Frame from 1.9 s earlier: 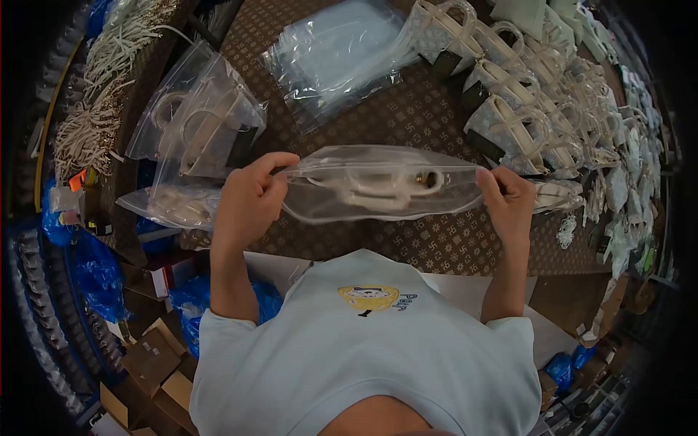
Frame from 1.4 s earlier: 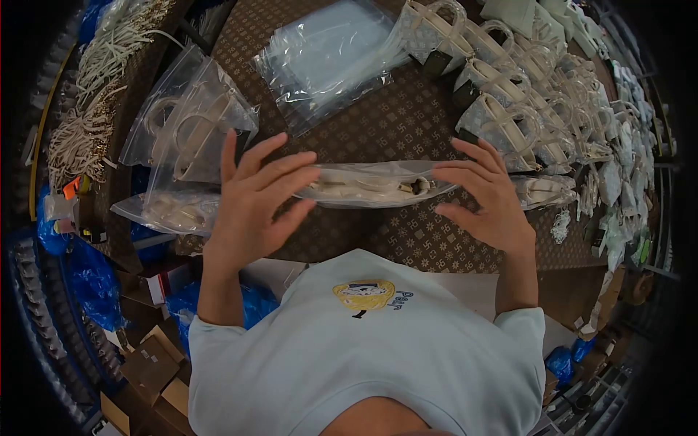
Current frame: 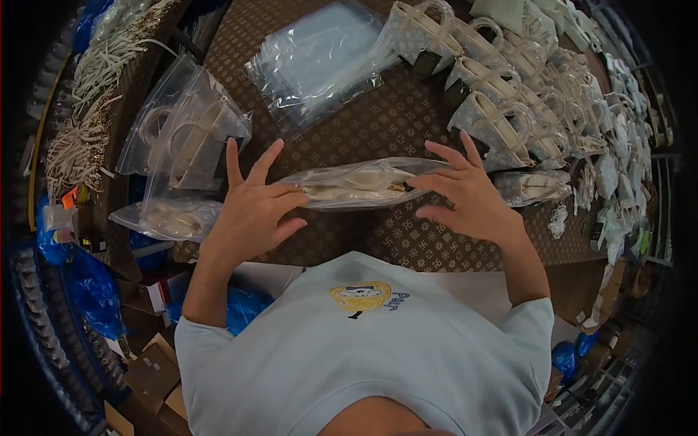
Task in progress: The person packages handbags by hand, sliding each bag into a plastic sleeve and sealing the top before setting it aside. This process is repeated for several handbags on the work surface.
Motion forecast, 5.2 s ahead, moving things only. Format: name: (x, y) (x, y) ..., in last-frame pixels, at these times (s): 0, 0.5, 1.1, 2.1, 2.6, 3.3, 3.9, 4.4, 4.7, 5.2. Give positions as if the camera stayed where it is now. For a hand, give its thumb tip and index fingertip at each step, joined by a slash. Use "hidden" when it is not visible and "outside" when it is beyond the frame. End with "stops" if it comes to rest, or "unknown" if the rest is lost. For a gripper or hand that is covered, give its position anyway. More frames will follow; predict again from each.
white patterned handbag: (353, 185) (345, 184) (344, 190) (315, 187) (356, 201) (354, 227) (343, 227) (340, 225) (348, 219) (270, 181)
clear plastic zip sleeve: (356, 183) (345, 182) (347, 186) (322, 183) (357, 198) (348, 218) (344, 229) (340, 225) (348, 218) (272, 174)
left hand: (300, 214)/(299, 206) (261, 197)/(259, 199) (261, 211)/(258, 204) (405, 179)/(402, 178) (277, 175)/(273, 163) (317, 179)/(290, 147) (294, 203)/(287, 199) (268, 205)/(265, 206) (212, 205)/(202, 184) (219, 174)/(219, 171)
right hand: (430, 197)/(429, 186) (444, 186)/(443, 180) (439, 174)/(443, 169) (447, 184)/(453, 182) (452, 228)/(455, 220) (323, 211)/(319, 185) (338, 220)/(345, 217) (342, 219)/(349, 217) (350, 210)/(354, 208) (424, 158)/(425, 154)

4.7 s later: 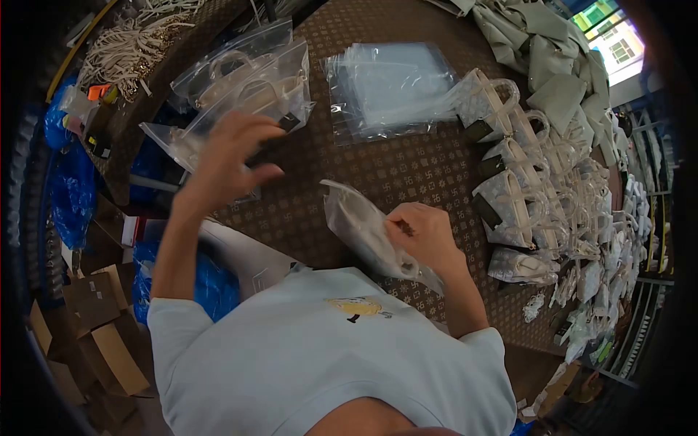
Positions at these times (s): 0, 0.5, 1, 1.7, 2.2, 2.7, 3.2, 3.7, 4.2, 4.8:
white patterned handbag: (369, 234) (327, 168) (320, 147) stops
clear plastic zip sleeve: (371, 233) (333, 163) (324, 143) stops
white patterned handbag: (506, 208) (506, 208) (505, 210) (397, 210) (399, 221) (403, 227) (393, 234) stops
clear plastic zip sleeve: hidden hidden hidden hidden hidden (392, 90) (429, 168) (456, 181) (460, 200) (449, 203)
left hand: (272, 163)/(275, 139) (287, 140)/(287, 137) (352, 182)/(354, 156) (380, 189)/(368, 166) (388, 217)/(389, 179) (386, 233)/(389, 196) (415, 146)/(420, 149) (454, 120)/(462, 106) (415, 199)/(415, 183) (429, 209)/(435, 203)
right hand: (390, 224)/(394, 223) (458, 207)/(458, 205) (527, 206)/(530, 203) (393, 263)/(386, 267) (412, 205)/(417, 198) (406, 133)/(407, 121) (417, 206)/(422, 197) (504, 201)/(485, 192) (437, 218)/(426, 215) (444, 205)/(435, 207)

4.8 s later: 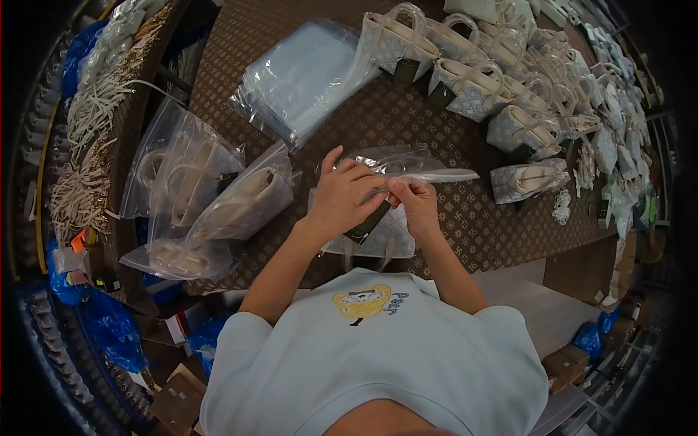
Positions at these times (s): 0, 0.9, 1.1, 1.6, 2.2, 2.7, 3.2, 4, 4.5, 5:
white patterned handbag: (371, 229) (371, 229) (371, 229) (371, 229) (370, 226) (374, 230) (373, 232) (364, 227) (357, 218) (348, 222)
clear plastic zip sleeve: (398, 174) (377, 182) (374, 176) (384, 134) (372, 147) (373, 182) (373, 199) (367, 232) (357, 217) (353, 221)
left hand: (380, 194)/(383, 185) (362, 176)/(362, 173) (350, 182)/(348, 184) (295, 158)/(291, 142) (322, 185)/(329, 184) (325, 215)/(324, 203) (326, 238)/(324, 224) (280, 230)/(264, 244) (301, 251)/(302, 241) (274, 251)/(275, 250)
right hand: (394, 179)/(388, 185) (384, 203)/(390, 198) (404, 180)/(406, 180) (471, 136)/(468, 128) (423, 188)/(412, 189) (419, 214)/(418, 204) (419, 238)/(420, 222) (454, 187)/(469, 198) (435, 219)/(434, 209) (451, 206)/(450, 191)

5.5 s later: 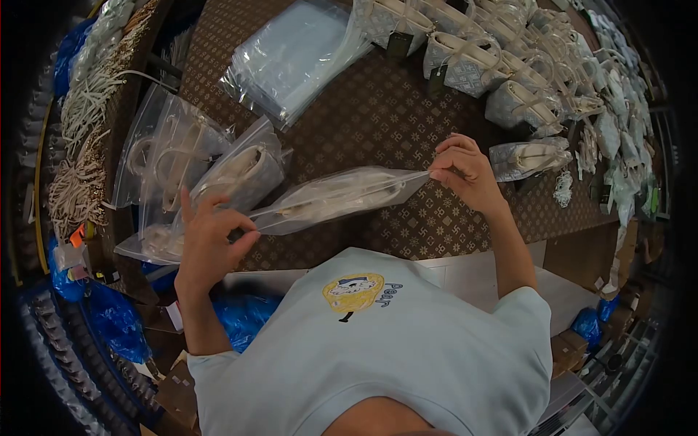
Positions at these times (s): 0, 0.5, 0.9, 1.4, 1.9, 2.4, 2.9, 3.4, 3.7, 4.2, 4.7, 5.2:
white patterned handbag: (338, 198) (320, 201) (308, 204) (347, 204) (339, 220) (346, 254) (309, 251) (299, 251) (299, 252) (261, 217) (257, 223) (257, 223)
clear plastic zip sleeve: (340, 198) (322, 200) (312, 201) (353, 198) (343, 218) (350, 252) (308, 248) (298, 248) (307, 243) (258, 215) (253, 226) (253, 226)
white patterned handbag: (529, 158) (529, 158) (529, 158) (529, 158) (529, 158) (529, 158) (529, 158) (529, 158) (529, 158) (529, 158) (532, 164) (439, 167)
left hand: (254, 238)/(250, 229) (420, 181)/(418, 174) (396, 185)/(394, 183) (267, 210)/(262, 195) (305, 202)/(282, 180) (305, 243)/(305, 233) (237, 260)/(234, 260) (191, 278)/(186, 275) (261, 272)/(256, 251) (216, 236)/(211, 220) (445, 235)/(443, 228) (397, 194)/(403, 189)
right hand: (432, 177)/(435, 172) (432, 178)/(434, 174) (433, 179)/(438, 177) (448, 194)/(446, 193) (323, 185)/(310, 169) (326, 243)/(327, 238) (313, 248)/(311, 245) (295, 259)/(297, 257) (268, 266)/(265, 258) (382, 222)/(409, 184) (545, 152)/(546, 152) (487, 185)/(483, 197)

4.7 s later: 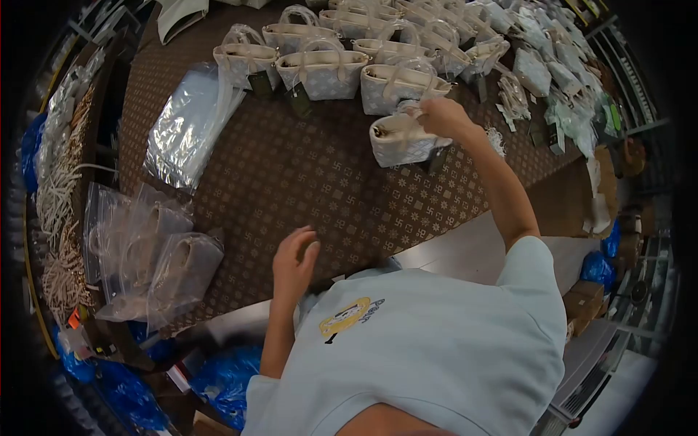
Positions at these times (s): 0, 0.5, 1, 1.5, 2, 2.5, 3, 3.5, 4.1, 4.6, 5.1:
white patterned handbag: (409, 138) (308, 183) (308, 203) (294, 221) (281, 227) (274, 237) (266, 220) (266, 215) (263, 233) stops
clear plastic zip sleeve: hidden hidden hidden hidden hidden hidden (187, 125) (188, 120) (268, 160) (292, 201) (270, 200)
left hand: (316, 247)/(315, 240) (277, 221)/(289, 215) (290, 219)/(260, 207) (260, 213)/(247, 203) (262, 212)/(250, 204) (294, 220)/(276, 197) (211, 127)/(199, 128) (200, 127)/(201, 128) (265, 226)/(260, 224) (281, 196)/(271, 183) (286, 236)/(280, 218)
right hand: (419, 119)/(423, 119) (365, 181)/(360, 195) (359, 233)/(370, 237) (309, 223)/(328, 198) (291, 246)/(296, 234) (286, 204)/(285, 190) (290, 213)/(284, 197) (290, 213)/(287, 195) (295, 176)/(294, 184) (315, 220)/(316, 225) (293, 213)/(294, 219)

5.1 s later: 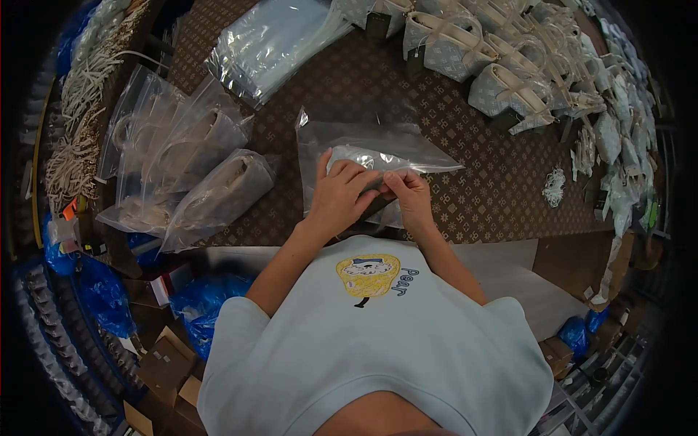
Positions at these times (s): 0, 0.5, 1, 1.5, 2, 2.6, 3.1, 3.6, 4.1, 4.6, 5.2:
white patterned handbag: (368, 183) (368, 183) (368, 183) (368, 183) (368, 183) (373, 189) (378, 194) (377, 152) (364, 161) (370, 158) (373, 160)
clear plastic zip sleeve: (371, 150) (371, 151) (373, 150) (374, 139) (395, 96) (386, 106) (384, 151) (384, 147) (376, 146) (372, 156) (372, 159)
left hand: (373, 195)/(377, 175) (372, 188)/(373, 185) (375, 176)/(379, 169) (350, 170)/(351, 167) (292, 113)/(291, 105) (327, 141)/(337, 140) (327, 180)/(327, 167) (297, 160)/(302, 137) (276, 155)/(278, 132) (278, 161)/(280, 159) (277, 181)/(277, 174)
right hand: (389, 174)/(385, 180) (385, 181)/(382, 185) (389, 170)/(383, 177) (410, 163)/(414, 161) (485, 120)/(484, 123) (430, 166)/(419, 163) (429, 195)/(426, 185) (470, 154)/(461, 168) (483, 141)/(486, 137) (467, 156)/(468, 151) (465, 150)/(468, 143)

